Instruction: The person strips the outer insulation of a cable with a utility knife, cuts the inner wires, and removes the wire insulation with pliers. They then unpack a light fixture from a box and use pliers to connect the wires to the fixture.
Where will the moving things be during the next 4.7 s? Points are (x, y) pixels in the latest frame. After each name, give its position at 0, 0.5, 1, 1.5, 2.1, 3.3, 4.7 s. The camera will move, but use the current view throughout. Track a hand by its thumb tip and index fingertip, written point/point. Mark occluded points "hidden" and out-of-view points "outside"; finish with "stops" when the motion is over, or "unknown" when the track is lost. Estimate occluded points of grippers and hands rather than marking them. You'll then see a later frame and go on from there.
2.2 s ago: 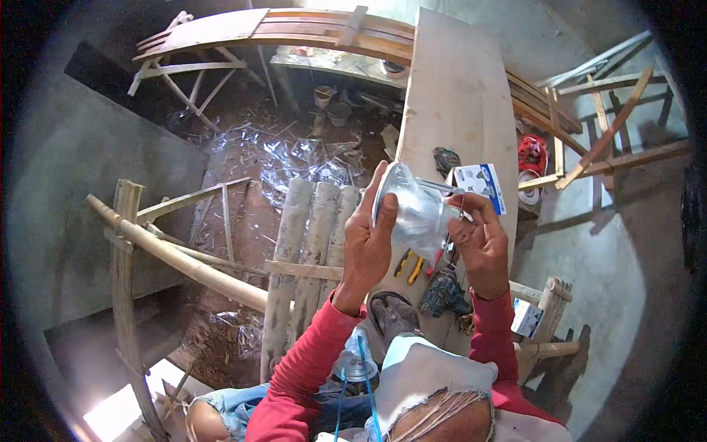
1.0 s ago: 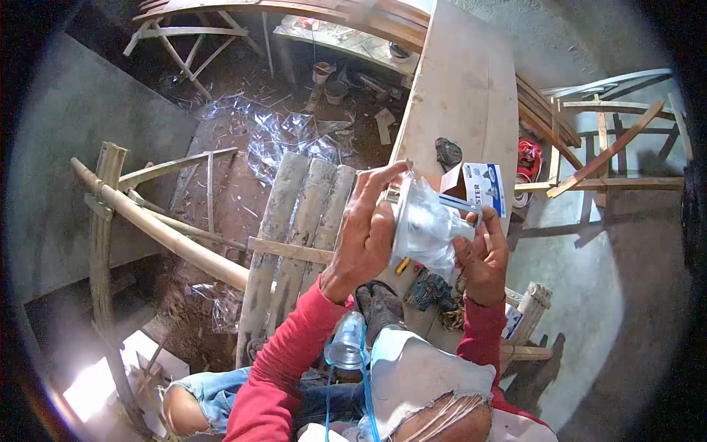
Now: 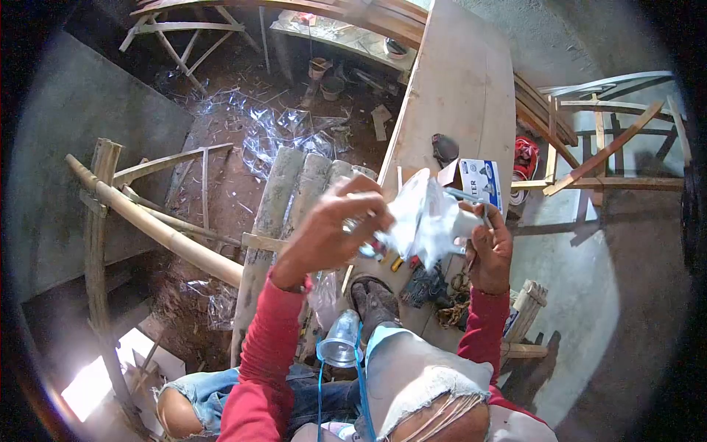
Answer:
metal downlight fixture with ring and bracket: (451, 221) (465, 207) (399, 196) (387, 199) (392, 187) (331, 166) (388, 245)
shiny chrome reflector cup: (362, 234) (214, 186) (367, 197) (370, 201) (384, 187) (327, 169) (388, 251)
thin translucent plastic bag: (425, 221) (225, 136) (254, 153) hidden hidden hidden hidden
left hand: (381, 223)/(379, 218) (186, 154)/(176, 156) (328, 163)/(352, 135) (318, 162)/(351, 141) (354, 177)/(346, 166) (291, 159)/(311, 172) (386, 197)/(392, 202)
right hand: (476, 224)/(477, 205) (499, 213)/(490, 198) (432, 206)/(433, 181) (412, 213)/(420, 184) (391, 207)/(427, 169) (403, 173)/(408, 166) (402, 222)/(406, 213)

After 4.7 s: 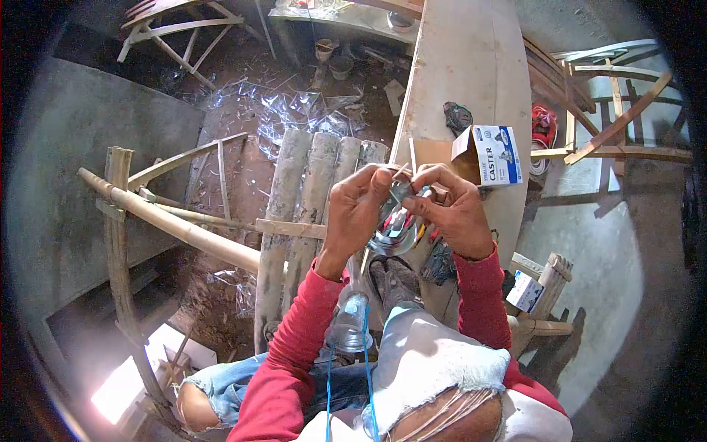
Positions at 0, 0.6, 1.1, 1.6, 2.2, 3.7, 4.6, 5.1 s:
metal downlight fixture with ring and bracket: (395, 221) (372, 209) (374, 211) hidden hidden hidden hidden (319, 208)
shiny chrome reflector cup: (395, 228) (368, 221) hidden hidden hidden hidden hidden hidden
yellow and black pliers: (421, 230) (421, 230) (431, 229) (438, 206) (421, 207) (393, 226) (404, 200) (400, 199)
left hand: (389, 170)/(397, 174) (367, 161)/(375, 162) (373, 166)/(385, 173) (410, 191)/(411, 197) (416, 196)/(408, 194) (381, 159)/(363, 187) (398, 184)/(368, 188) (401, 194)/(367, 193)
right hand: (408, 195)/(413, 186) (417, 206)/(435, 201) (425, 220)/(428, 221) (433, 220)/(422, 225) (422, 219)/(430, 207) (415, 228)/(421, 212) (426, 211)/(432, 195) (425, 212)/(433, 195)

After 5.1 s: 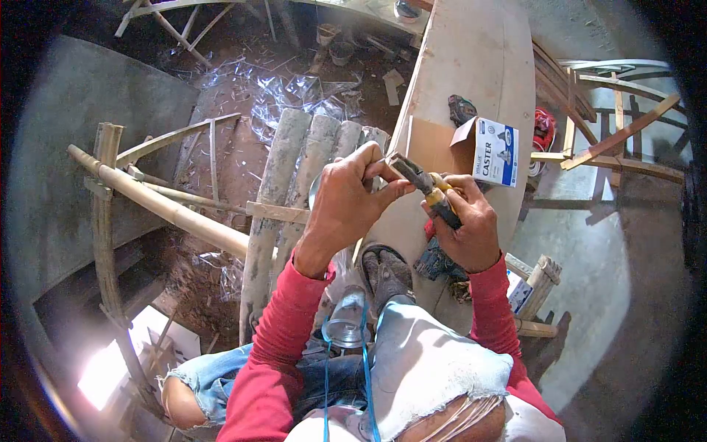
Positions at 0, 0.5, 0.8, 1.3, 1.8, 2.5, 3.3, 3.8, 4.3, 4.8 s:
metal downlight fixture with ring and bracket: (318, 192) (317, 193) (318, 193) (400, 210) (411, 216) (388, 195) (347, 137) hidden hidden hidden
yellow and black pliers: (428, 189) (428, 188) (431, 189) (432, 186) (434, 189) (469, 180) hidden hidden hidden hidden
left hand: (407, 183)/(372, 180) (408, 183)/(372, 180) (407, 184)/(368, 181) (426, 189)/(397, 183) (426, 191)/(399, 191) (403, 167)/(364, 178) (312, 70)/(302, 26) unknown
right hand: (429, 204)/(438, 187) (429, 206)/(439, 184) (432, 203)/(441, 186) (424, 201)/(431, 195) (424, 207)/(427, 202) (441, 193)/(440, 190) outside unknown

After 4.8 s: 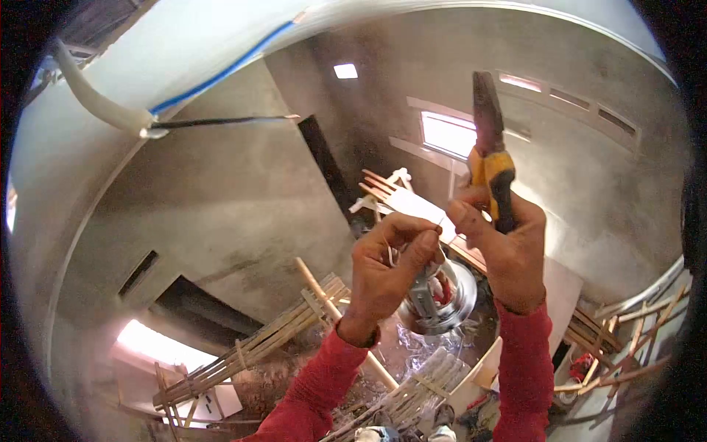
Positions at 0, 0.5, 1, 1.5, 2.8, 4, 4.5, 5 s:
metal downlight fixture with ring and bracket: (436, 294) (294, 268) (309, 257) (292, 260) (294, 272) (286, 266) (274, 254) (271, 263)
shiny chrome reflector cup: (436, 292) (289, 257) (298, 246) (286, 248) (290, 262) (282, 256) (264, 238) (262, 249)
yellow and black pliers: (492, 157) (475, 238) (455, 256) (437, 236) (352, 159) (344, 156) (339, 216) (350, 248)
white cable with blue and black wires: (146, 124) (146, 124) (144, 179) (138, 186) (111, 203) (108, 206) (103, 201) (101, 213)
left hand: (429, 237)/(432, 227) (243, 190)/(236, 180) (256, 141)/(237, 132) (253, 160)/(237, 143) (247, 168)/(231, 157) (244, 175)/(225, 156) (248, 172)/(226, 148) (247, 184)/(224, 162)
right hand: (452, 205)/(456, 202) (462, 257)/(473, 233) (440, 277)/(451, 239) (440, 258)/(450, 230) (371, 205)/(378, 156) (362, 196)/(365, 162) (366, 242)/(360, 264) (404, 324)/(383, 241)

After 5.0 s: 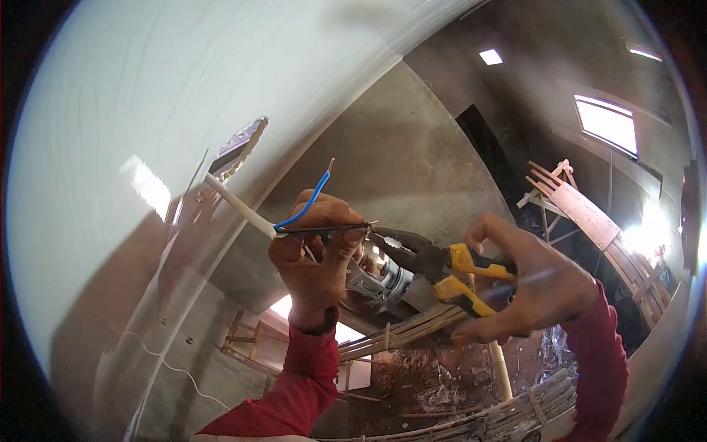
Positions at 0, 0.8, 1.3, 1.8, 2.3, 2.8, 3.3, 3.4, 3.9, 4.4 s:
metal downlight fixture with ring and bracket: (378, 274) (370, 275) (371, 280) (364, 289) (362, 289) (346, 295) (352, 294) (351, 299) (349, 302) (344, 308)
shiny chrome reflector cup: (373, 265) (367, 264) (369, 270) (361, 280) (359, 279) (344, 285) (349, 284) (347, 290) (347, 292) (341, 297)
yellow and black pliers: (444, 269) (455, 236) (469, 263) (444, 238) (436, 239) (430, 267) (442, 270) (443, 255) (432, 249) (429, 266)
white cable with blue and black wires: (272, 231) (278, 230) (268, 233) (264, 235) (263, 236) (255, 238) (246, 238) (246, 240) (248, 246) (245, 249)
left hand: (365, 225)/(351, 210) (362, 224)/(353, 216) (357, 231)/(348, 220) (349, 234)/(343, 223) (350, 236)/(338, 224) (342, 239)/(335, 237) (338, 241)/(329, 231) (338, 244)/(328, 233) (343, 253)/(330, 238) (342, 256)/(330, 244)
right hand: (463, 336)/(478, 264) (499, 243)/(492, 225) (475, 295)/(477, 284) (455, 253)/(478, 245) (448, 255)/(471, 244) (443, 277)/(460, 288) (448, 301)/(463, 286) (459, 274)/(475, 257) (459, 259)/(474, 246) (451, 276)/(465, 265)

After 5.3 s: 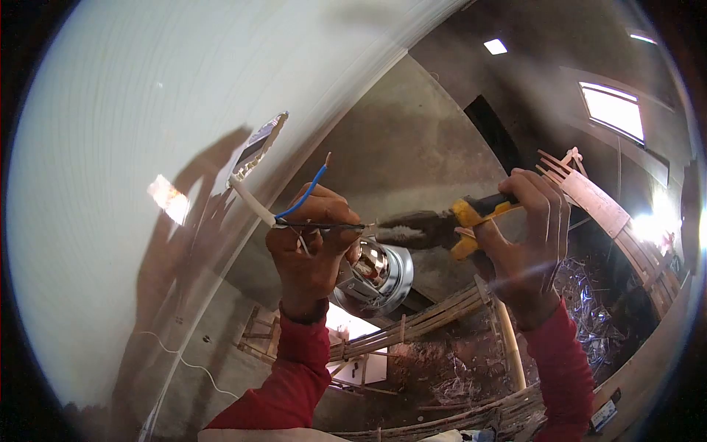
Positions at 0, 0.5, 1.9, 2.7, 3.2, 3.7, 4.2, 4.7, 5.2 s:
metal downlight fixture with ring and bracket: (371, 278) (372, 278) (379, 258) (386, 241) (385, 244) (385, 239) stops
shiny chrome reflector cup: (369, 269) (370, 267) (377, 249) (386, 230) (387, 232) (386, 227) stops
yellow and black pliers: (453, 229) (445, 224) (459, 250) (434, 253) (431, 255) (428, 250) (431, 249) stops
white cable with blue and black wires: (272, 220) (272, 220) (275, 224) (296, 199) (300, 199) (301, 195) stops
left hand: (360, 225)/(349, 214) (359, 225)/(349, 215) (358, 218)/(353, 218) (369, 186)/(365, 179) (371, 187)/(368, 181) (374, 184)/(368, 178) stops
right hand: (475, 223)/(488, 219) (475, 218)/(498, 185) (462, 288)/(460, 301) (423, 295)/(437, 297) (424, 290)/(436, 294) (420, 286)/(425, 292) (422, 285)/(430, 292) (425, 286)/(431, 294) (429, 283)/(442, 295)

